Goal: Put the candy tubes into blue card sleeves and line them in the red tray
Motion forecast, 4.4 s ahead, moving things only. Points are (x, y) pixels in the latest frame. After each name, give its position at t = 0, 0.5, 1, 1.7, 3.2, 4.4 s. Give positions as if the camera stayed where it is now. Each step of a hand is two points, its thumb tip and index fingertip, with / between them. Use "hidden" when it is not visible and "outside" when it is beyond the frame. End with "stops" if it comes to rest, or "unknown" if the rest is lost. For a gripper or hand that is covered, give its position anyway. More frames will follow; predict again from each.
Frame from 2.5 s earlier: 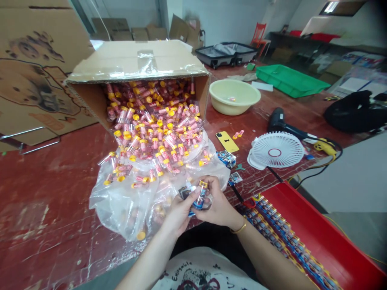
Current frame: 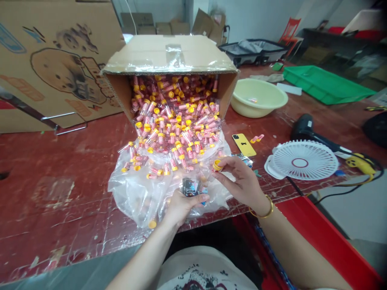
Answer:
stack of blue card sleeves: (192, 188) (194, 190) (195, 188) (201, 190) (196, 198) (196, 188)
pink candy tube with yellow cap: (216, 168) (211, 169) (206, 187) (215, 190) hidden hidden
pink candy tube with yellow cap: hidden hidden hidden hidden (216, 161) (209, 189)
left hand: (208, 196)/(204, 189) (209, 197)/(205, 194) (208, 185)/(209, 185) (212, 189)/(213, 189) (208, 196)/(205, 198) (209, 183)/(211, 185)
right hand: (217, 175)/(220, 168) (212, 170)/(217, 166) (203, 206)/(206, 179) (205, 208)/(215, 183) (220, 165)/(216, 161) (201, 212)/(210, 182)

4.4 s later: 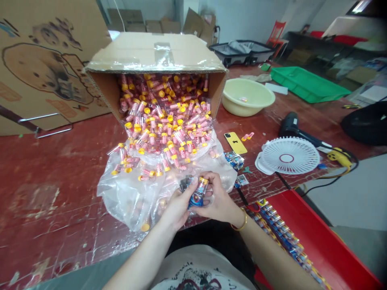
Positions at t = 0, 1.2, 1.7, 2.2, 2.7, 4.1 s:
stack of blue card sleeves: (189, 188) (193, 195) (199, 195) (202, 239) (170, 205) (172, 196)
pink candy tube with yellow cap: (201, 188) (289, 204) (302, 251) hidden hidden hidden
pink candy tube with yellow cap: hidden hidden hidden hidden (179, 162) (178, 177)
left hand: (200, 183)/(203, 184) (200, 190)/(201, 184) (210, 194)/(207, 185) (213, 232)/(212, 227) (180, 198)/(180, 197) (183, 191)/(183, 191)
right hand: (194, 212)/(202, 181) (276, 214)/(293, 204) (299, 252)/(315, 249) (204, 256)/(191, 217) (175, 175)/(175, 159) (181, 179)/(182, 172)

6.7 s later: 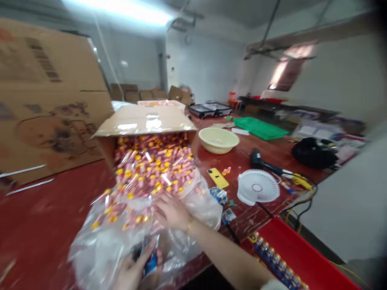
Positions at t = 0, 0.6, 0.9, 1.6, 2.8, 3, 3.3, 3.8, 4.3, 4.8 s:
stack of blue card sleeves: (147, 254) (137, 254) (141, 250) (152, 243) (165, 237) (165, 237) (172, 241) (184, 236) (184, 242) (168, 242)
pink candy tube with yellow cap: hidden (161, 209) (170, 204) (182, 209) (178, 231) (179, 231) (196, 229) (275, 284) outside hidden
left hand: (156, 244)/(151, 255) (146, 240)/(150, 241) (156, 241)/(154, 244) (168, 239)/(163, 238) (177, 233)/(177, 228) (178, 232)/(178, 227) (177, 228)/(179, 228) (197, 235)/(190, 232) (198, 239)/(190, 237) (177, 234)/(178, 235)
right hand: (156, 214)/(153, 209) (159, 216)/(154, 204) (163, 211)/(167, 202) (170, 218)/(179, 208) (172, 253)/(178, 219) (173, 253)/(179, 221) (191, 247)/(201, 220) unknown

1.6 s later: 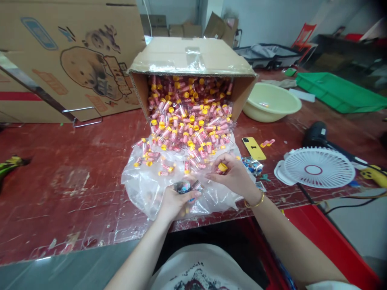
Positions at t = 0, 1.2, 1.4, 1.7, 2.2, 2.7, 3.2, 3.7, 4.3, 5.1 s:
stack of blue card sleeves: (185, 189) (197, 188) (198, 189) (203, 193) (216, 192) (215, 197) (200, 193) (195, 189) (198, 189) (203, 186)
pink candy tube with yellow cap: (220, 169) (211, 187) (212, 187) (231, 191) (292, 249) outside hidden hidden hidden hidden
pink candy tube with yellow cap: hidden hidden hidden hidden hidden hidden (213, 152) (214, 164) (212, 170) (218, 185)
left hand: (202, 191)/(194, 188) (211, 189)/(208, 184) (213, 189)/(209, 183) (210, 184)/(209, 184) (230, 195)/(220, 189) (232, 199)/(219, 194) (211, 189)/(208, 189) (205, 186)/(203, 187) (210, 185)/(208, 187) (218, 185)/(217, 186)
right hand: (206, 174)/(215, 168) (203, 202)/(212, 177) (204, 202)/(213, 179) (222, 203)/(237, 184) unknown

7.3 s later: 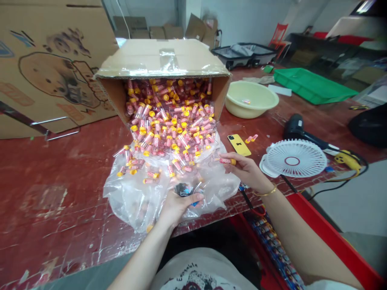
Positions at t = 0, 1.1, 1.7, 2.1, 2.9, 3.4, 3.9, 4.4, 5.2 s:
stack of blue card sleeves: (187, 193) (194, 194) (193, 193) (201, 194) (217, 199) (200, 196) (195, 194) (196, 196) (199, 197)
pink candy tube with yellow cap: (227, 161) (204, 191) (207, 191) (255, 195) outside hidden hidden hidden hidden
pink candy tube with yellow cap: (215, 158) (215, 158) (215, 158) (215, 158) (215, 158) (216, 156) (229, 167) (224, 169) (212, 180)
left hand: (204, 196)/(198, 198) (205, 187)/(205, 188) (210, 194)/(207, 192) (214, 192)/(208, 186) (233, 203)/(222, 194) (211, 194)/(207, 192) (207, 197)/(205, 196) (210, 197)/(205, 203) (210, 191)/(209, 191)
right hand: (225, 166)/(220, 158) (207, 192)/(208, 180) (202, 209)/(209, 184) (249, 206)/(269, 193) (340, 285)/(365, 288) (216, 161)/(215, 158) (227, 173)/(226, 162) (222, 178)/(227, 171) (213, 186)/(216, 177)

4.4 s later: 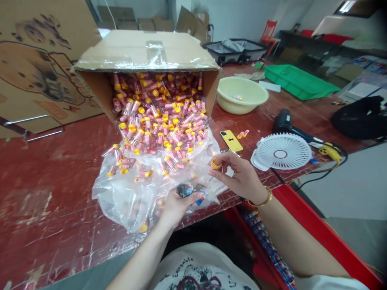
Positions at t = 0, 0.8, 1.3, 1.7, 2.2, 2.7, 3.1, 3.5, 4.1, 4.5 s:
stack of blue card sleeves: (189, 193) (191, 193) (193, 190) (197, 190) (216, 194) (222, 195) (201, 197) (163, 196) (170, 193) (176, 192)
pink candy tube with yellow cap: (215, 164) (204, 176) (208, 186) (212, 186) outside (331, 278) hidden hidden hidden hidden
pink candy tube with yellow cap: hidden hidden hidden hidden hidden hidden hidden (181, 167) (196, 164) (194, 172)
left hand: (202, 193)/(197, 199) (201, 187)/(201, 187) (207, 191)/(205, 187) (214, 194)/(210, 190) (232, 200)/(220, 188) (239, 199)/(225, 187) (212, 195)/(207, 197) (177, 191)/(174, 191) (183, 197)/(177, 194) (187, 191)/(184, 192)
right hand: (212, 173)/(217, 166) (204, 181)/(207, 173) (198, 202)/(209, 180) (205, 205)/(214, 182) (345, 289)/(362, 284) (329, 287)/(341, 276) (262, 197)/(262, 193) (184, 169)/(187, 164) (192, 175)/(200, 159) (191, 179)/(198, 170)

